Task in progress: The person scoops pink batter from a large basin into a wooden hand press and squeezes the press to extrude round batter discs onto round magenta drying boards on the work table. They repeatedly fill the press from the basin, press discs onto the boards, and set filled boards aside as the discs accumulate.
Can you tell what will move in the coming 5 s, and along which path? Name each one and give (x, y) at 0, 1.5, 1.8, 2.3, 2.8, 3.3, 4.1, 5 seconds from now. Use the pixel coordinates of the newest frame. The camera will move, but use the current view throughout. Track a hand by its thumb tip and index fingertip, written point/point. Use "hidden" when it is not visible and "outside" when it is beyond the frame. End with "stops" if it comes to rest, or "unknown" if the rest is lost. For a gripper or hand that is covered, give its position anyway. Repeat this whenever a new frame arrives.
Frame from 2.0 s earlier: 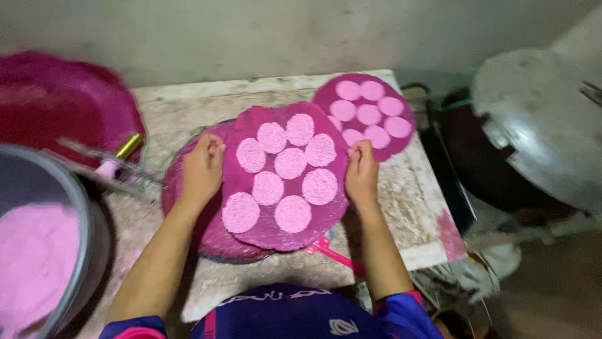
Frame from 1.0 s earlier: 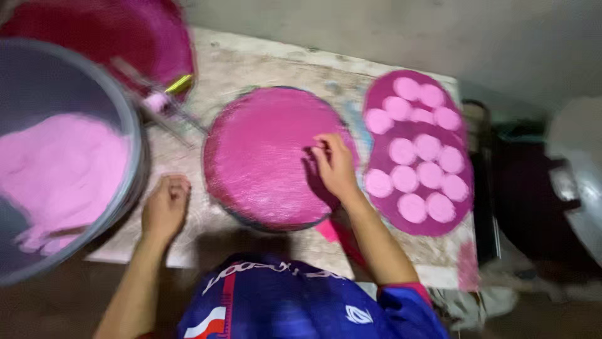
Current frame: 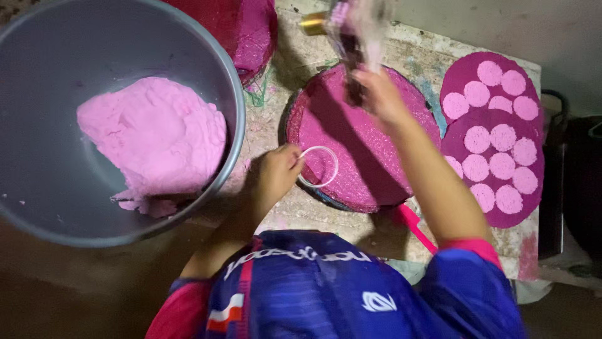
wooden hand press with brass tube: (356, 33) (340, 131) (336, 141) (343, 131) (390, 131) (439, 155) (323, 307) (44, 151)
thin white ring: (317, 167) (331, 163) (331, 163) (331, 163) (328, 162) (326, 119) (326, 114) (326, 114)
batter knife with wooden handle: (155, 198) (155, 198) (155, 198) (155, 198) (155, 198) (155, 198) (155, 198) (189, 178)
left hand: (302, 160)/(297, 157) (269, 71)/(288, 91) (266, 84)/(286, 102) (276, 74)/(293, 92) (328, 185)/(321, 137) (337, 154)/(330, 86) (309, 257)/(309, 247) (117, 154)/(104, 147)
right hand: (353, 70)/(349, 65) (364, 155)/(373, 155) (359, 159)/(370, 180) (365, 150)/(376, 162) (411, 176)/(389, 171) (428, 201)/(411, 200) (382, 274)/(381, 252) (222, 183)/(220, 172)

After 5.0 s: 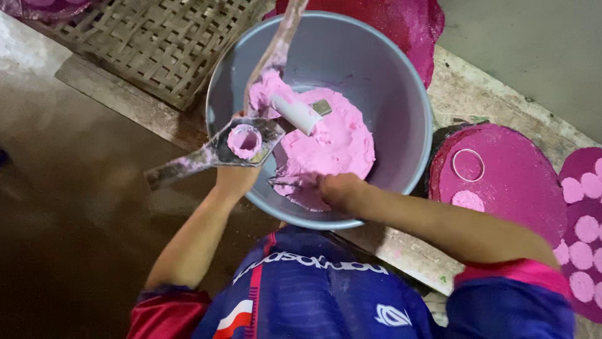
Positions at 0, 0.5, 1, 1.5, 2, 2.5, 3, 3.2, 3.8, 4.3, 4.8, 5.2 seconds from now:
wooden hand press with brass tube: (254, 127) (255, 135) (270, 133) (291, 154) (294, 145) (286, 139) (290, 137) (267, 133) (261, 126) (267, 138) (247, 86) (249, 83)
batter knife with wooden handle: (299, 180) (333, 183) (388, 187) (326, 185) (329, 169) (333, 150) (347, 151) (352, 151) (352, 134) (316, 151) (294, 154) (306, 135)
left hand: (267, 142)/(259, 133) (275, 146)/(260, 124) (287, 138)/(269, 106) (313, 160)/(316, 143) (304, 154)/(307, 121) (305, 153)/(312, 133) (309, 147)/(312, 114) (288, 140)/(285, 111) (274, 132)/(265, 92) (278, 140)/(281, 113) (265, 105)/(243, 68) (273, 98)/(244, 40)
right hand: (322, 194)/(320, 183) (322, 187)/(322, 183) (413, 194)/(396, 188) (349, 179)/(344, 164) (347, 174)/(345, 162) (365, 164)/(361, 152) (348, 166)/(347, 154) (395, 191)/(386, 163) (406, 165)/(394, 145) (340, 167)/(337, 152) (315, 172)/(308, 146) (316, 147)/(312, 125)

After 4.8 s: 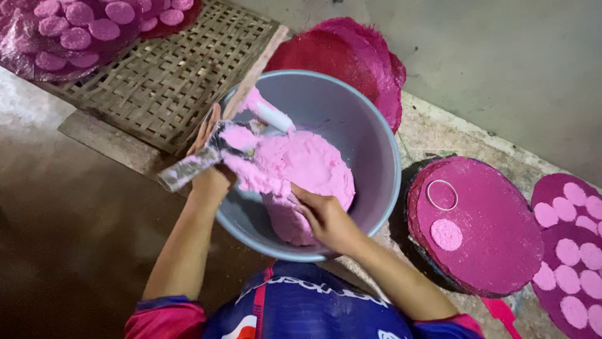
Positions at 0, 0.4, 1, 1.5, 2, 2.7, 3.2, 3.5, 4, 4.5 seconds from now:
wooden hand press with brass tube: (235, 132) (237, 129) (347, 197) (416, 293) (438, 264) (519, 294) (528, 296) (514, 307) (467, 280) (450, 230)
thin white ring: (442, 195) (442, 195) (442, 195) (442, 195) (442, 195) (442, 195) (425, 227) (427, 234) hidden hidden
batter knife with wooden handle: (277, 191) (289, 173) (287, 199) (286, 222) stops
round board stacked with magenta mats: (475, 226) (475, 226) (475, 226) (475, 226) (475, 226) (447, 218) (478, 217) stops
left hand: (251, 148)/(231, 116) (259, 141)/(232, 93) (317, 224)/(328, 220) (424, 299)/(418, 277) (417, 284)/(407, 270) (372, 217)/(368, 205) (393, 246)/(403, 199) (398, 256)/(407, 208) (443, 205)/(472, 202) (411, 156)/(422, 166)
right hand: (301, 208)/(293, 183) (300, 184)/(296, 164) (413, 175)/(357, 132) (466, 336)/(484, 334) outside/(439, 300) outside/(474, 303) outside/(484, 304) outside/(473, 313) (499, 320)/(459, 319) (482, 262)/(459, 291)

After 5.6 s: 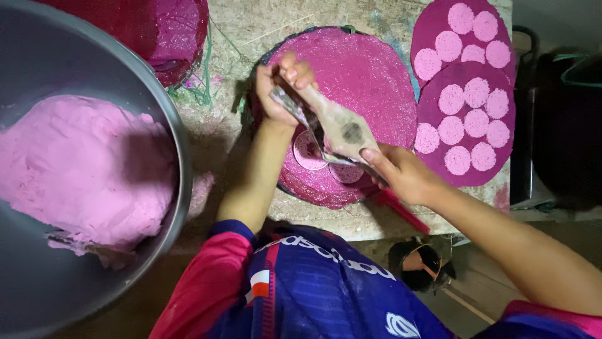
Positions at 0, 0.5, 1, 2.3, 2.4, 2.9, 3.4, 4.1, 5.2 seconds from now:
wooden hand press with brass tube: (334, 127) (318, 112) (416, 126) (292, 97) (302, 97) (287, 90) (293, 83) (368, 71) (341, 266)
thin white ring: (311, 151) (311, 151) (312, 149) (294, 121) (292, 118) (292, 118) (292, 118) (290, 114) (314, 76)
left hand: (268, 58)/(280, 63) (250, 38)/(278, 43) (308, 172)/(307, 116) (201, 43)/(228, 57) (215, 43)/(238, 60) (196, 23)/(222, 42) (211, 22)/(235, 40) (286, 132)/(284, 80) (334, 277)/(346, 255)
right hand: (366, 152)/(369, 174) (354, 149)/(347, 137) (446, 183)/(403, 144) (325, 110)/(336, 133) (334, 109)/(347, 131) (317, 107)/(318, 108) (324, 96)/(334, 105) (398, 126)/(367, 117) (398, 274)/(395, 226)

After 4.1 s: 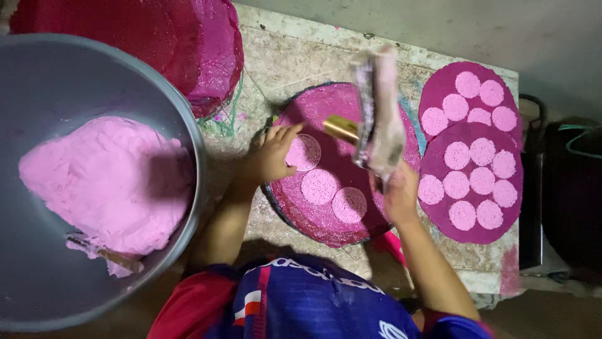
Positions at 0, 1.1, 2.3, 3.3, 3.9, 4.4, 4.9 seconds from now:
wooden hand press with brass tube: (376, 122) (331, 306) (24, 180) (29, 157) (73, 158) (70, 136) outside
thin white ring: (302, 153) (325, 122) stops
batter knife with wooden handle: (105, 252) (105, 252) (135, 219) (153, 179) (130, 137) (85, 126) (183, 137)
left hand: (297, 169)/(301, 122) (323, 318)/(338, 296) (58, 205)/(54, 190) (54, 204)/(70, 182) (129, 175)/(8, 116) (106, 162)/(115, 147) (31, 152)/(58, 138)
right hand: (401, 175)/(373, 164) (388, 324)/(389, 272) (165, 218)/(177, 209) (188, 180)/(175, 159) (205, 152)/(179, 119) (206, 127)/(137, 98) (232, 129)/(229, 116)

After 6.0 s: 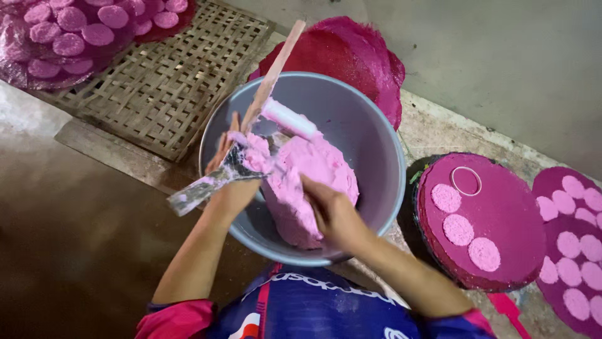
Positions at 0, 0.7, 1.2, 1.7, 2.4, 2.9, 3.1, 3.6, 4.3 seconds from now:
wooden hand press with brass tube: (243, 151) (269, 170) (257, 174) (236, 149) (231, 128) (225, 143) (176, 139) (427, 249) (463, 259)
batter knife with wooden handle: (293, 184) (318, 184) (305, 186) (300, 168) (312, 184) (307, 165) (271, 214) (283, 217) (303, 222)
left hand: (264, 164)/(241, 124) (267, 170)/(260, 131) (263, 191)/(259, 150) (259, 161)/(248, 131) (239, 137)/(242, 127) (221, 170)/(228, 148) (190, 174)/(190, 151) (398, 281)/(402, 250) (457, 295)/(457, 280)
right hand: (306, 200)/(297, 176) (337, 188)/(331, 184) (354, 212)/(337, 190) (337, 196)/(330, 176) (320, 194)/(327, 195) (315, 177)/(317, 176) (295, 220)/(278, 208) (520, 243)/(507, 183) outside/(470, 279)

